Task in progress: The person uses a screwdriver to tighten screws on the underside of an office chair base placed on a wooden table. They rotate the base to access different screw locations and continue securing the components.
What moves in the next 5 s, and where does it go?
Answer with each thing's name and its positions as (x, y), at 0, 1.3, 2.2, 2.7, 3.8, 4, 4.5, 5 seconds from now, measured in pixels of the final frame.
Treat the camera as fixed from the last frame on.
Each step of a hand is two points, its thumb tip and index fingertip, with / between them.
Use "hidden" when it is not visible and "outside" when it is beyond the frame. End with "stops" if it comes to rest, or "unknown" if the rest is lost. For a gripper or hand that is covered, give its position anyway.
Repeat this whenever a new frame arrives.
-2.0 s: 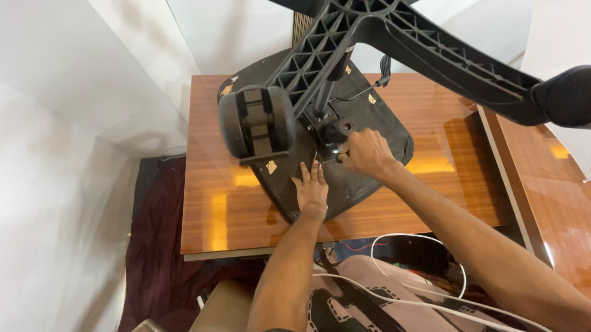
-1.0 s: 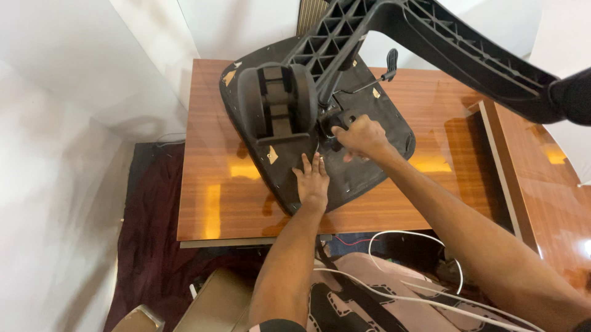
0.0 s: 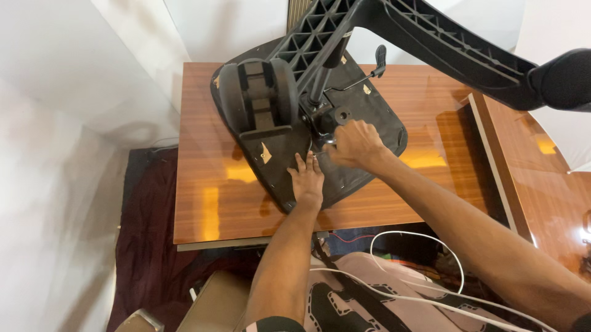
right hand: (330, 149)/(349, 149) (339, 144)/(339, 146) (345, 157)/(338, 149) (341, 137)/(351, 147) (332, 134)/(341, 145) (336, 135)/(350, 136) (340, 156)/(336, 152) (340, 140)/(348, 139)

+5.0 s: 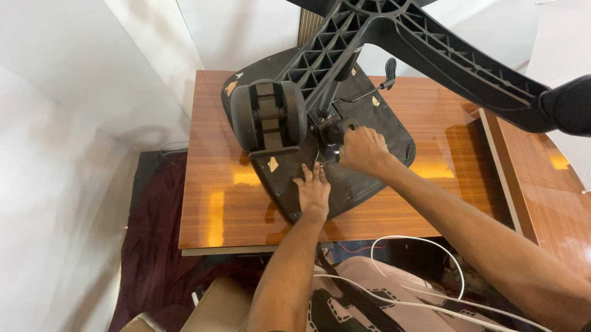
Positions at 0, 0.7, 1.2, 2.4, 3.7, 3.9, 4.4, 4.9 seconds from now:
right hand: (345, 151)/(354, 149) (350, 159)/(350, 148) (349, 159)/(346, 151) (333, 151)/(342, 148) (346, 158)/(334, 148) (341, 157)/(335, 141) (344, 155)/(338, 142) (333, 146)/(347, 147)

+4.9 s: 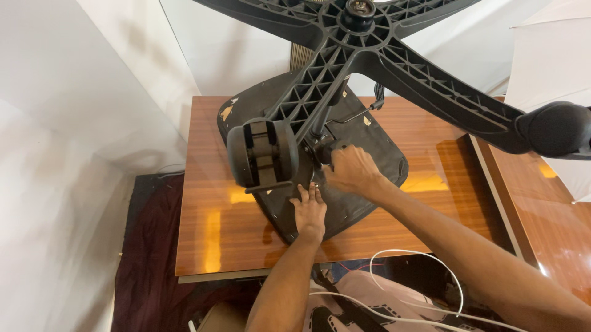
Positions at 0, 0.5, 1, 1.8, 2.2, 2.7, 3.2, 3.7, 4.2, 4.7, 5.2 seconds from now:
black-handled screwdriver: (328, 171) (331, 176) (332, 182) (342, 179) (341, 179) (328, 176) (333, 172) (327, 174) (333, 174) (324, 179) (330, 171)
left hand: (312, 223)/(315, 188) (312, 221)/(316, 187) (321, 207)/(322, 186) (318, 207)/(314, 189) (318, 212)/(318, 190) (318, 213)/(319, 185) (313, 207)/(315, 186) (313, 214)/(314, 188) (314, 214)/(315, 189) (313, 210)/(314, 188) (312, 215)/(313, 189)
right hand: (328, 168)/(342, 168) (340, 180)/(328, 168) (335, 182)/(331, 167) (340, 182)/(347, 167) (344, 187)/(340, 181) (324, 172)/(342, 170) (337, 175)/(335, 160) (329, 172)/(340, 169) (344, 176)/(332, 172) (325, 184)/(325, 174) (329, 174)/(340, 161)

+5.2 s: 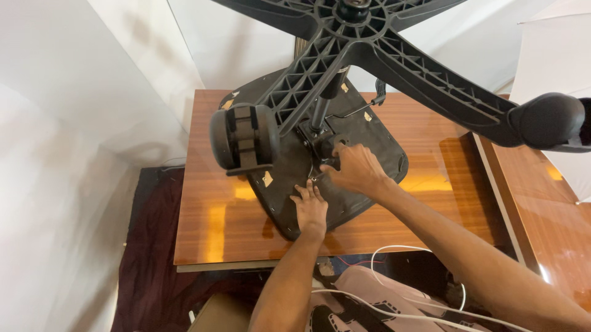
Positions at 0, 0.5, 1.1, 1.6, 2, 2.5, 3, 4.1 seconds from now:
left hand: (312, 210)/(314, 185) (312, 211)/(315, 186) (312, 209)/(315, 185) (313, 208)/(316, 185) (312, 216)/(316, 186) (312, 210)/(315, 185) (310, 218)/(314, 188) (311, 224)/(317, 180)
right hand: (328, 169)/(340, 156) (341, 169)/(337, 159) (322, 161)/(345, 162) (325, 166)/(316, 159) (318, 159)/(333, 158) (332, 167)/(326, 157) (331, 170)/(332, 155) (347, 161)/(336, 146)

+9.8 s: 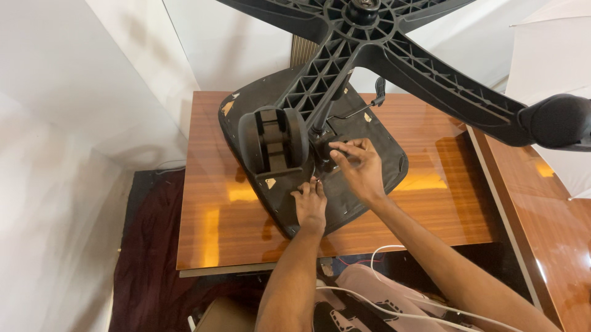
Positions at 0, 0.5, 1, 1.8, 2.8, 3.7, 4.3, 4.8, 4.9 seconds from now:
right hand: (334, 155)/(333, 145) (338, 158)/(337, 146) (336, 161)/(333, 147) (352, 168)/(336, 150) (347, 164)/(342, 146) (341, 158)/(338, 147) (344, 160)/(346, 147) (336, 161)/(335, 149) (339, 162)/(336, 148)

